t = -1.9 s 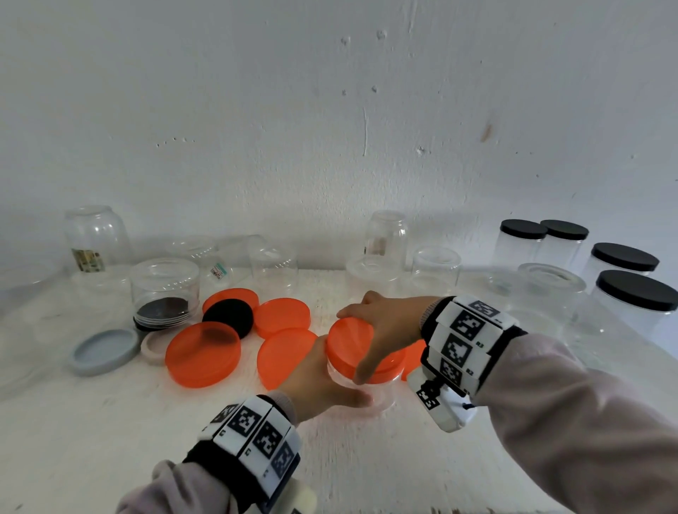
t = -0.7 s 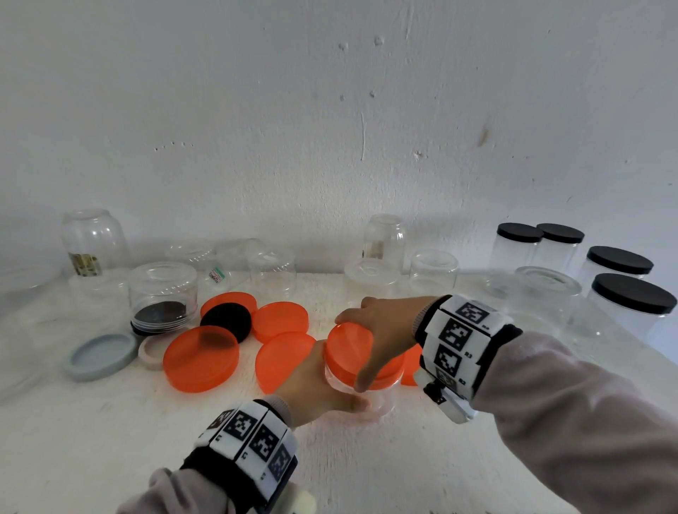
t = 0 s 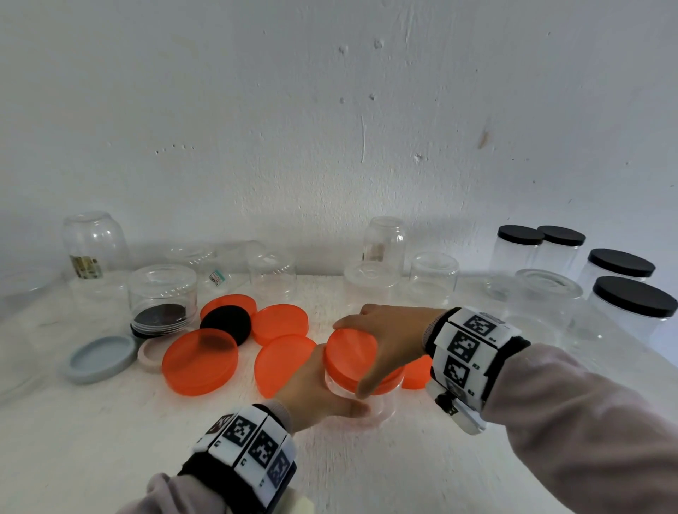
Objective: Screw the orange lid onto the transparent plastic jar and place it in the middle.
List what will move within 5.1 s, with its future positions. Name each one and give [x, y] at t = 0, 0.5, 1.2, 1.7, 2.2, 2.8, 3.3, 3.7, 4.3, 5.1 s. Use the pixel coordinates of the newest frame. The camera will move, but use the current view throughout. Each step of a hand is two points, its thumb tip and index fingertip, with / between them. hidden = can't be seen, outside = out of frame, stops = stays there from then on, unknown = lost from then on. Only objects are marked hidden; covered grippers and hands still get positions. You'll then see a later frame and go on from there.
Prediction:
transparent plastic jar: [362, 400] [364, 404] [366, 408] [365, 408] [365, 407] [367, 407] [369, 407] stops
left hand: [372, 409]/[348, 343] [371, 411]/[349, 344] [371, 416]/[349, 347] [370, 417]/[351, 352] [373, 416]/[349, 348] [380, 414]/[351, 350] [379, 417]/[352, 350] stops
right hand: [350, 397]/[330, 324] [339, 396]/[339, 324] [332, 390]/[352, 329] [326, 382]/[364, 337] [349, 398]/[349, 325] [334, 386]/[368, 337] [351, 398]/[359, 334] [335, 387]/[374, 341] [342, 393]/[359, 334] [345, 395]/[361, 335]

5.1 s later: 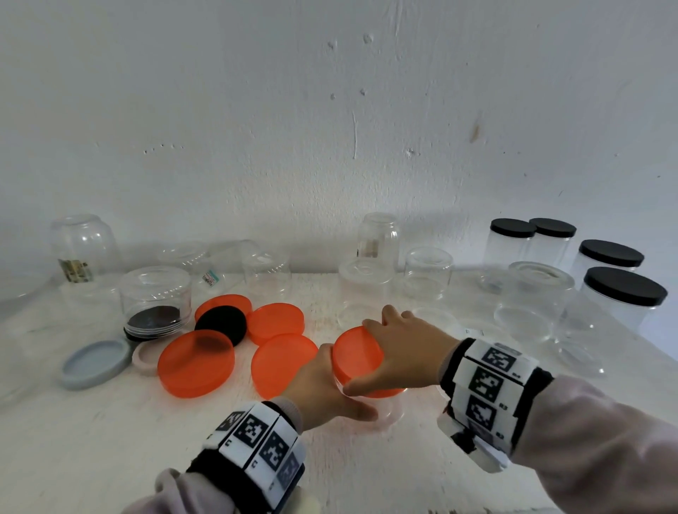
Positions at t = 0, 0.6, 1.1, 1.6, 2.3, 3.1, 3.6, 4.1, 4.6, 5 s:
orange lid: [368, 361] [368, 361] [375, 361] [314, 271] [322, 254] [327, 257] stops
transparent plastic jar: [371, 406] [372, 406] [375, 405] [319, 309] [322, 281] [326, 285] stops
orange lid: [283, 366] [283, 366] [283, 366] [283, 366] [283, 366] [283, 366] [289, 363] [280, 306] [336, 334] [349, 342]
transparent plastic jar: [485, 339] [485, 339] [485, 339] [485, 339] [472, 331] [446, 299] [379, 321] [330, 343] [341, 371] [345, 381]
left hand: [378, 416]/[351, 351] [378, 415]/[353, 349] [381, 415]/[355, 341] [326, 321]/[296, 259] [329, 283]/[296, 244] [333, 313]/[313, 283] [310, 384]/[299, 318] [295, 293]/[272, 278] [357, 350]/[331, 299] [371, 374]/[335, 299]
right hand: [342, 392]/[358, 331] [348, 394]/[361, 328] [365, 344]/[374, 306] [441, 371]/[440, 314] [475, 386]/[436, 312] [443, 360]/[440, 287] [379, 355]/[386, 302] [329, 381]/[344, 312] [349, 407]/[351, 333] [356, 409]/[353, 336]

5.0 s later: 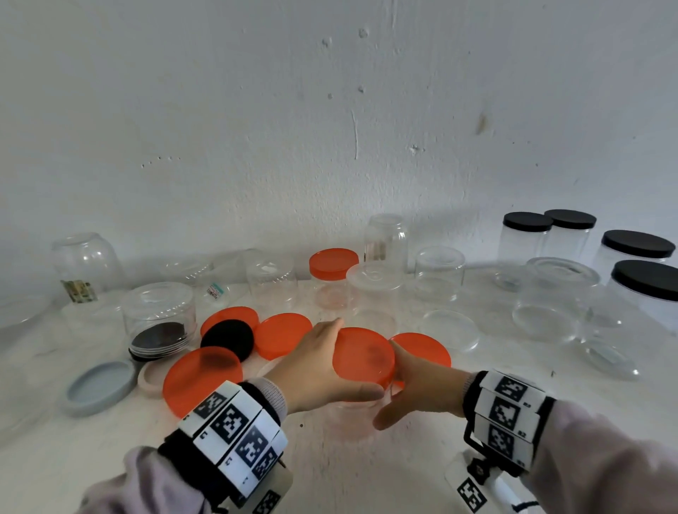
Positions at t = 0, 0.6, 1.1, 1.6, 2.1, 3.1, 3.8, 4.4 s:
orange lid: [361, 357] [351, 366] [355, 366] [356, 364] [355, 367] stops
left hand: [386, 392]/[344, 309] [353, 421]/[337, 343] [357, 418]/[338, 349] stops
right hand: [372, 429]/[365, 348] [347, 405]/[317, 329] [323, 401]/[335, 335] [337, 392]/[341, 325] [345, 405]/[319, 332] [342, 403]/[318, 336] [320, 399]/[325, 333] [328, 401]/[331, 331]

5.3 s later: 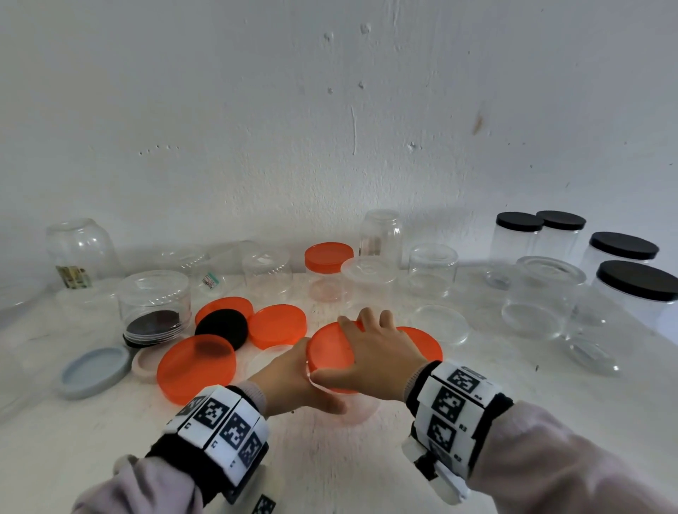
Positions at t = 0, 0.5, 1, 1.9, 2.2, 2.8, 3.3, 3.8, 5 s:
orange lid: [342, 357] [344, 354] [348, 351] [355, 352] [357, 353] [348, 319] [347, 293] [362, 294] [359, 295]
transparent plastic jar: [344, 402] [347, 402] [353, 396] [362, 387] [360, 389] [350, 349] [349, 321] [362, 324] [357, 324]
orange lid: [420, 347] [420, 347] [420, 347] [420, 347] [420, 347] [405, 355] [422, 356] [416, 352] [397, 366]
transparent plastic jar: [267, 274] [267, 274] [267, 274] [267, 274] [267, 274] [267, 274] [267, 274] [267, 274] [272, 245]
left hand: [348, 408]/[329, 343] [351, 409]/[328, 340] [348, 410]/[330, 336] [371, 404]/[326, 312] [369, 403]/[330, 316] [361, 359]/[324, 295] [362, 324]/[318, 280] [357, 329]/[328, 270] [287, 252]/[263, 211]
right hand: [309, 374]/[338, 319] [311, 376]/[335, 317] [323, 387]/[333, 318] [349, 395]/[337, 316] [390, 374]/[376, 310] [410, 394]/[393, 320] [432, 400]/[406, 319] [420, 396]/[402, 313] [391, 413]/[383, 325]

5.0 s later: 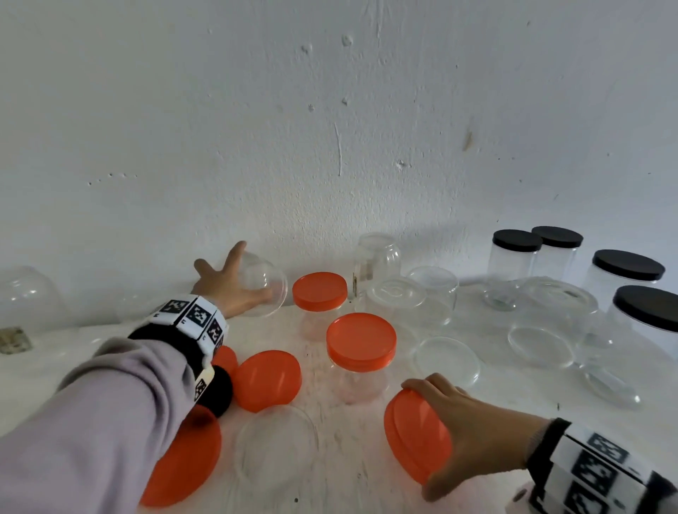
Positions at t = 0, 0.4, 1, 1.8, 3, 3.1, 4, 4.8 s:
orange lid: [418, 436] [441, 447] [454, 404] [437, 394] [422, 430] stops
transparent plastic jar: [255, 286] [252, 332] [398, 446] [411, 464] [435, 493] stops
left hand: [273, 293]/[242, 246] [271, 316]/[224, 288] [407, 468]/[343, 393] [408, 506]/[354, 399] [426, 487]/[373, 398] stops
right hand: [420, 502]/[393, 377] outside/[408, 380] [445, 456]/[410, 343] [433, 445]/[390, 338] [401, 493]/[371, 376] [414, 491]/[360, 379] [414, 484]/[378, 376] [395, 474]/[381, 377]

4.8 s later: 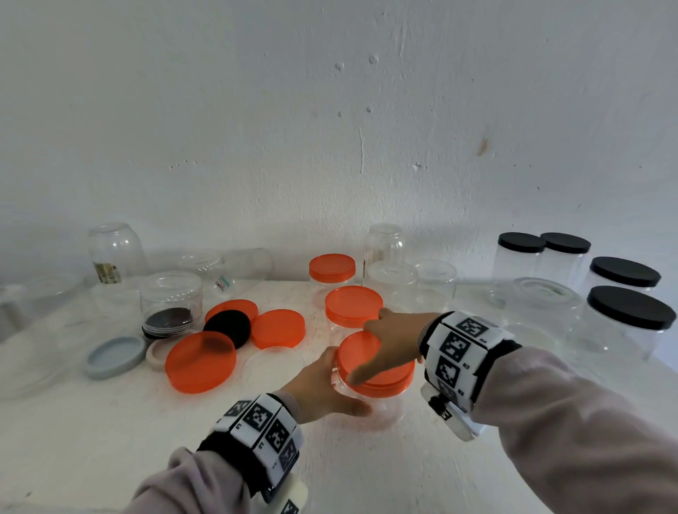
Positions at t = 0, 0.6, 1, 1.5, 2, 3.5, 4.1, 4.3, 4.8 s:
orange lid: [375, 364] [375, 364] [375, 363] [374, 364] [375, 365] [370, 365] [347, 366] [295, 319] [276, 268]
transparent plastic jar: [371, 403] [371, 403] [371, 403] [370, 403] [371, 404] [371, 407] [327, 395] [267, 350] [269, 291]
large orange lid: [200, 361] [200, 361] [200, 361] [200, 361] [200, 361] [200, 361] [192, 358] [194, 356] [180, 352]
left hand: [372, 409]/[351, 349] [373, 409]/[350, 347] [371, 409]/[350, 348] [372, 408]/[350, 349] [371, 409]/[350, 349] [371, 411]/[352, 349] [245, 376]/[252, 325] [222, 394]/[239, 333] [196, 392]/[231, 338]
right hand: [347, 387]/[360, 331] [357, 398]/[348, 329] [349, 393]/[355, 331] [342, 390]/[354, 332] [345, 391]/[346, 330] [342, 381]/[351, 330] [322, 386]/[328, 322] [270, 339]/[284, 280] [256, 286]/[278, 244]

